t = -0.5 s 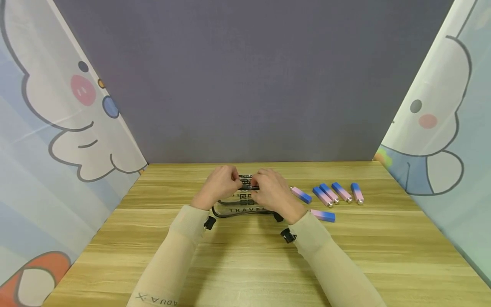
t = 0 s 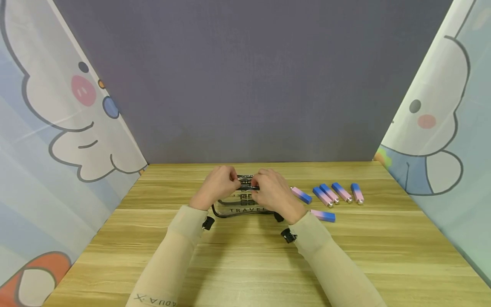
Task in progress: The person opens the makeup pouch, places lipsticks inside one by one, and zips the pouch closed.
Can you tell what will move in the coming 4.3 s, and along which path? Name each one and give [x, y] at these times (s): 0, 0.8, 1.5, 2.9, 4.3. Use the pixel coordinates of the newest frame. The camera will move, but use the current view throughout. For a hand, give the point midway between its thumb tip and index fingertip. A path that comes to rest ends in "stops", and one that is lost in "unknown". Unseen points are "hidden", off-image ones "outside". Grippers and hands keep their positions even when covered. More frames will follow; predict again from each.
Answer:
left hand: [234, 185] [232, 185] [228, 185] [223, 185] [215, 184]

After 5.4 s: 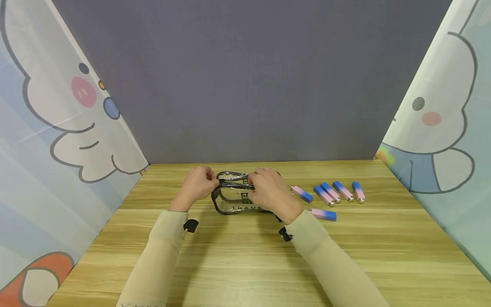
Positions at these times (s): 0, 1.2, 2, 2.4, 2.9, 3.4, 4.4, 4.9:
left hand: [213, 184] [213, 185] [210, 187] [209, 187] [208, 188] [208, 189] stops
right hand: [250, 191] [231, 192] stops

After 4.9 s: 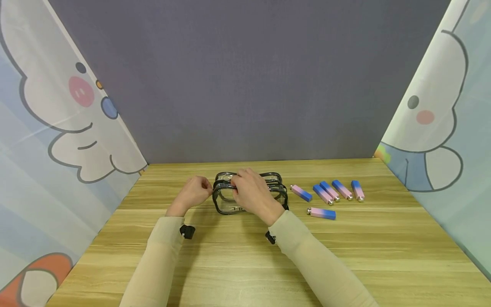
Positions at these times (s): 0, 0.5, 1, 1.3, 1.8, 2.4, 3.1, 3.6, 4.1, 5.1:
left hand: [208, 193] [208, 195] [208, 196] [208, 197] [208, 197] [209, 196] [209, 196] [204, 187] [227, 184] [247, 193]
right hand: [232, 191] [231, 191] [232, 191] [232, 191] [237, 191] [255, 191] [264, 192] stops

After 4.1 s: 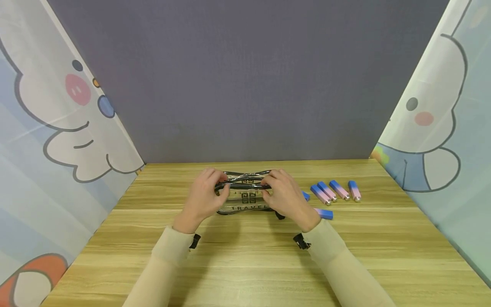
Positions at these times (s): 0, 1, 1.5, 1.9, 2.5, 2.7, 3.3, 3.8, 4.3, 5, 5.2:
pink and blue lipstick: [321, 213] [321, 213] [321, 213] [321, 213] [321, 213] [321, 213] [321, 213] [321, 213] [309, 212] stops
left hand: [226, 184] [245, 193] stops
right hand: [262, 192] [261, 192] [266, 192] [275, 192] [289, 194] [292, 197] [305, 206] [311, 210] [314, 216] stops

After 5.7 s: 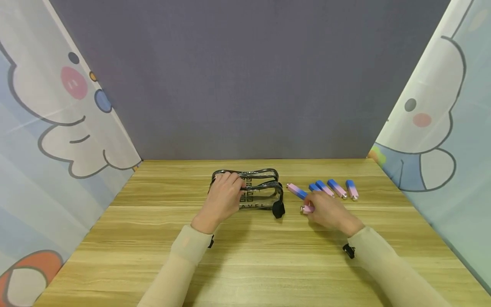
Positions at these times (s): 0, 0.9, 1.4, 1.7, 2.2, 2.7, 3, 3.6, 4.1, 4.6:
pink and blue lipstick: [311, 210] [305, 201] [301, 197] [298, 192] [296, 184] [292, 176] [288, 170] [285, 167] [275, 165] [271, 163]
right hand: [311, 215] [302, 208] [299, 200] [296, 196] [293, 189] [290, 182] [286, 177] [281, 170] [274, 167] [271, 165]

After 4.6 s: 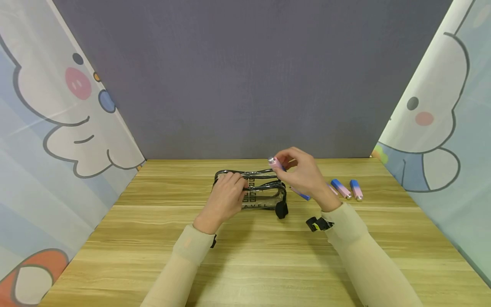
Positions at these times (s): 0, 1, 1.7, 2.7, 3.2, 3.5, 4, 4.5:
pink and blue lipstick: [277, 165] [266, 164] [262, 168] [260, 173] [259, 175] stops
right hand: [274, 165] [262, 164] [259, 169] [255, 175] [254, 177] [253, 179] stops

